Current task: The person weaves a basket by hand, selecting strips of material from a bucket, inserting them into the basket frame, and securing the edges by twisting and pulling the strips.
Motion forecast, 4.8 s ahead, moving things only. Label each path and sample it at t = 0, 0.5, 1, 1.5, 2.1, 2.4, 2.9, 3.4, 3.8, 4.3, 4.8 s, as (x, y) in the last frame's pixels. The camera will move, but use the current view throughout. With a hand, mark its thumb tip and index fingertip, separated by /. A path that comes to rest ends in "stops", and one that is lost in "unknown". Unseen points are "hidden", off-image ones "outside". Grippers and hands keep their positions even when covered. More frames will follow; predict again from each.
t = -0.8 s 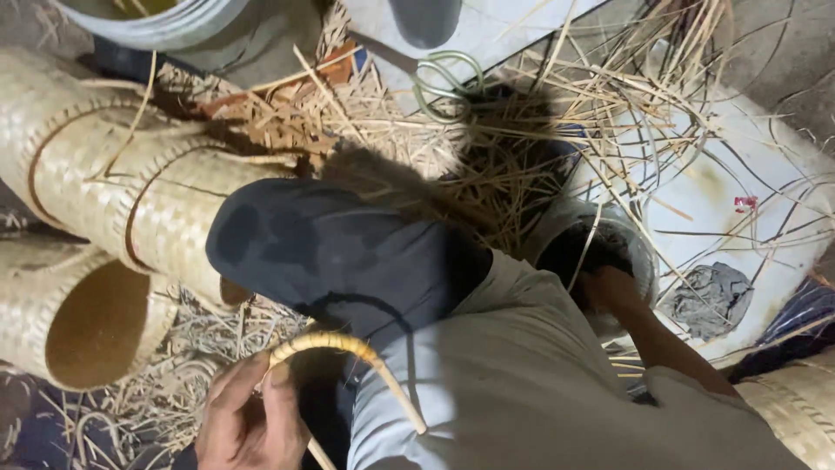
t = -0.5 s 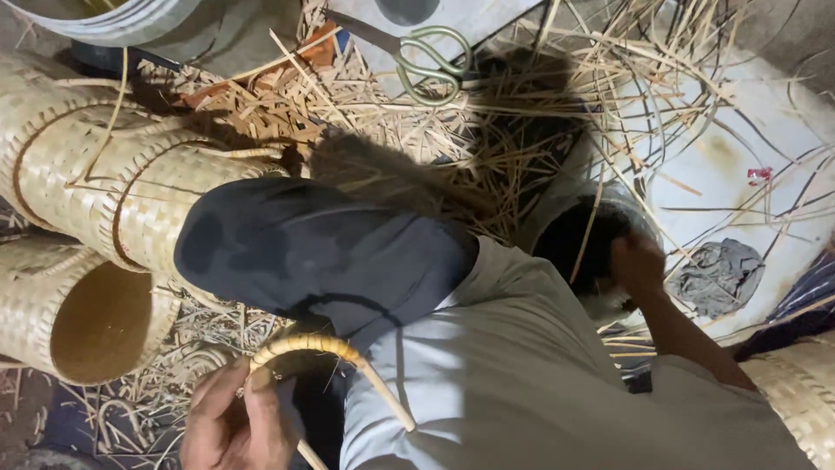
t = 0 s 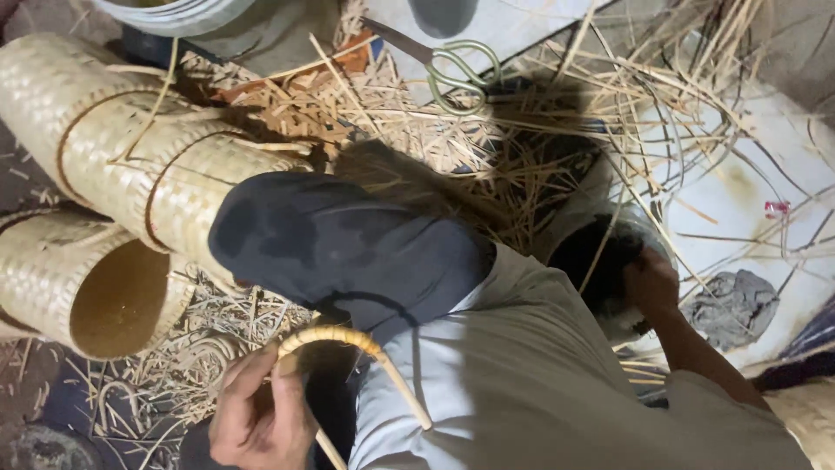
U-shaped wrapped bamboo handle: (334, 334) (332, 333) (255, 432) outside outside (257, 464) outside outside outside outside outside
small dark coil of binding strip: hidden hidden (246, 281) (249, 469) hidden hidden hidden outside (259, 467) outside outside
left hand: (290, 356)/(275, 349) (288, 360)/(272, 354) (251, 459)/(230, 465) outside outside outside outside outside outside outside outside
right hand: (627, 259)/(634, 248) (615, 215)/(623, 210) (262, 293)/(252, 279) (266, 448)/(252, 445) (265, 412)/(245, 411) (246, 403)/(223, 411) outside (248, 468)/(238, 463) (256, 460)/(249, 454) outside outside

